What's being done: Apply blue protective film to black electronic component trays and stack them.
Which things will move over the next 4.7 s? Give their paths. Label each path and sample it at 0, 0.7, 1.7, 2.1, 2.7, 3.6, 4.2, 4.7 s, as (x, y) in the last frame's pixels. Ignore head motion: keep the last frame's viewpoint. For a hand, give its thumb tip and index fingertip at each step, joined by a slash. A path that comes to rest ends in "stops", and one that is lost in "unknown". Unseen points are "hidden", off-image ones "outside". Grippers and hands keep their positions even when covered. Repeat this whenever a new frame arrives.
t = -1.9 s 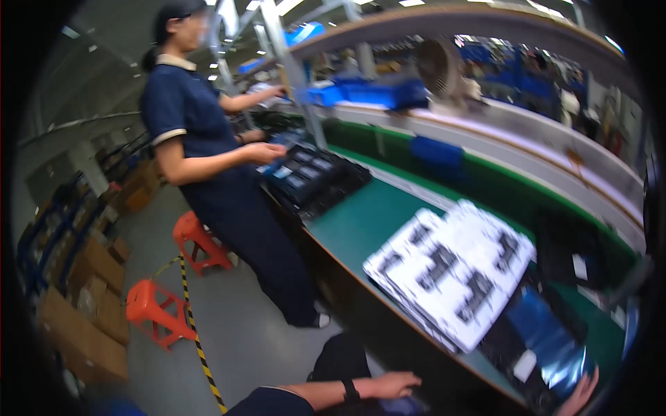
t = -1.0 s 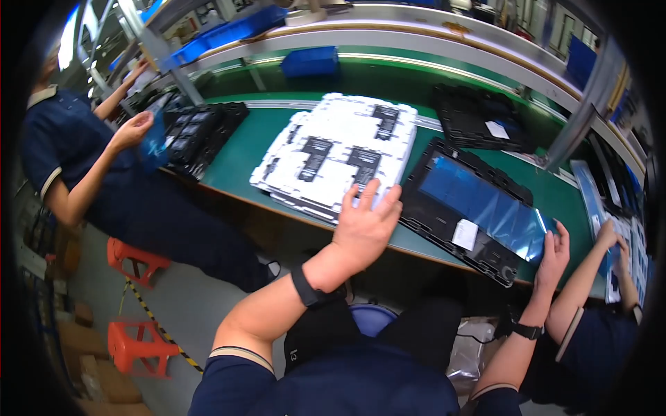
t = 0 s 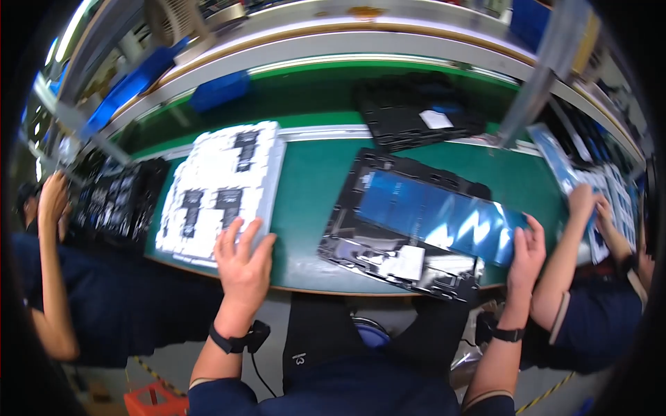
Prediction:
black tray with white label: (408, 224) (411, 222) (359, 227) stops
sheet of blue protective films: (442, 216) (447, 214) (418, 238) (374, 258) (310, 313) (283, 351) (272, 366) (268, 352)
left hand: (264, 251)/(270, 238) (366, 281)/(374, 257) (397, 316)/(386, 264) (346, 318)/(353, 313) (302, 374)/(297, 357) (273, 367)/(292, 358) (284, 383)/(281, 360) (285, 372)/(282, 353)
right hand: (517, 230)/(523, 215) (519, 226)/(526, 213) (442, 293)/(467, 248) (404, 326)/(416, 299) (362, 342)/(350, 336) (306, 351)/(299, 347) (291, 352)/(284, 346) (294, 344)/(288, 340)

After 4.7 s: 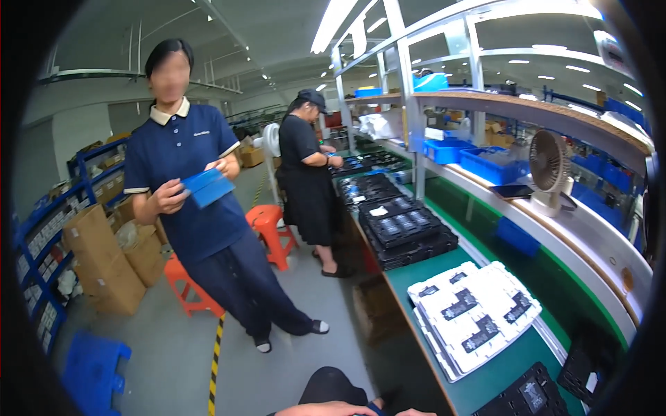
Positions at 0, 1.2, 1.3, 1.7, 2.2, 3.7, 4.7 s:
black tray with white label: (527, 398) (527, 398) (527, 398) (527, 398) (527, 398) outside outside
sheet of blue protective films: (373, 410) (363, 406) (363, 402) (348, 377) outside outside outside
blue film piece: hidden hidden hidden outside outside (532, 407) (529, 406)
left hand: outside (352, 402)/(359, 394) (350, 397)/(356, 389) (324, 367)/(326, 366) outside outside outside
right hand: outside outside outside outside outside (536, 413)/(548, 402) outside/(542, 406)

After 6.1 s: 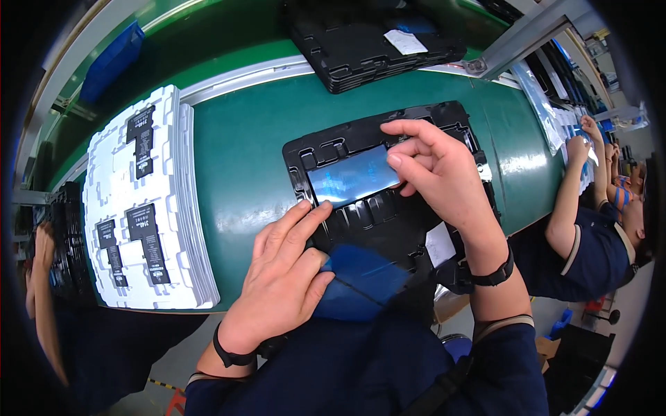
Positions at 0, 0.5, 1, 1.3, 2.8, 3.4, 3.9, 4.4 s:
sheet of blue protective films: (359, 283) (340, 281) (347, 269) (361, 263) (348, 270) (353, 274) (349, 275) (353, 267)
blue film piece: (354, 177) (351, 209) stops
left hand: (324, 276)/(315, 269) (314, 263)/(296, 263) (317, 258)/(307, 249) (316, 267)/(309, 263) (310, 267)/(304, 263) (324, 271)/(319, 266) (322, 274)/(314, 268) (335, 273)/(325, 269)
right hand: (391, 160)/(386, 132) (506, 172)/(510, 149) (489, 145)/(484, 137) stops

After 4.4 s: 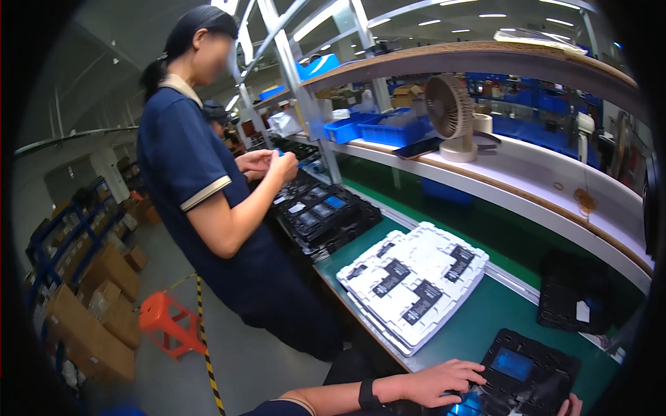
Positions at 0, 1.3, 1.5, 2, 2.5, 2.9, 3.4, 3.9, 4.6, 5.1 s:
black tray with white label: (523, 379) (525, 384) (524, 384) (571, 322) (581, 306) (573, 396) (571, 410) (567, 404) stops
sheet of blue protective films: (465, 404) (455, 391) (454, 387) (458, 375) (454, 380) (452, 377) (450, 374) (471, 391) (471, 401) (467, 412)
blue film piece: (512, 364) (512, 364) (512, 364) (577, 281) (591, 325) (596, 359) hidden (591, 382) stops
left hand: (455, 399)/(454, 393) (455, 373)/(458, 368) (451, 373)/(459, 367) (444, 362)/(454, 357) (443, 369)/(448, 366) (442, 368)/(448, 363) (439, 361)/(447, 358) (457, 383)/(461, 377) (453, 397)/(452, 394) (447, 415)/(459, 403)
right hand: (565, 400)/(570, 394) outside outside (585, 387)/(595, 368) (594, 357)/(599, 347) unknown

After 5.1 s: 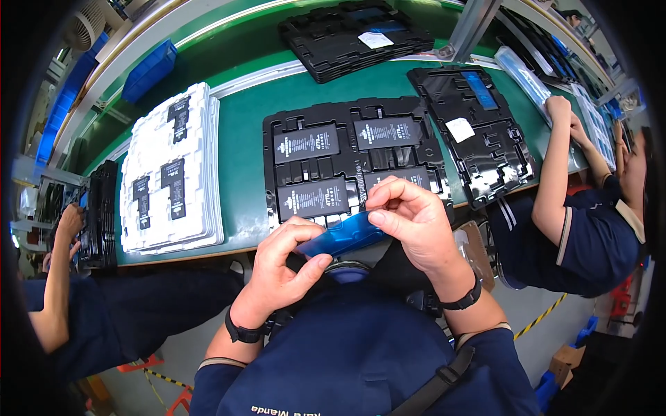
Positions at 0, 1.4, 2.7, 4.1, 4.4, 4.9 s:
sheet of blue protective films: (343, 236) (341, 276) (335, 272) (305, 269) stops
blue film piece: hidden hidden (421, 268) (399, 185) stops
left hand: (331, 257)/(323, 235) (329, 289)/(346, 257) (287, 244)/(283, 242) (292, 240)/(285, 258) stops
right hand: (374, 216)/(369, 199) (353, 263)/(357, 250) (453, 231)/(464, 221) (423, 179)/(428, 157) stops

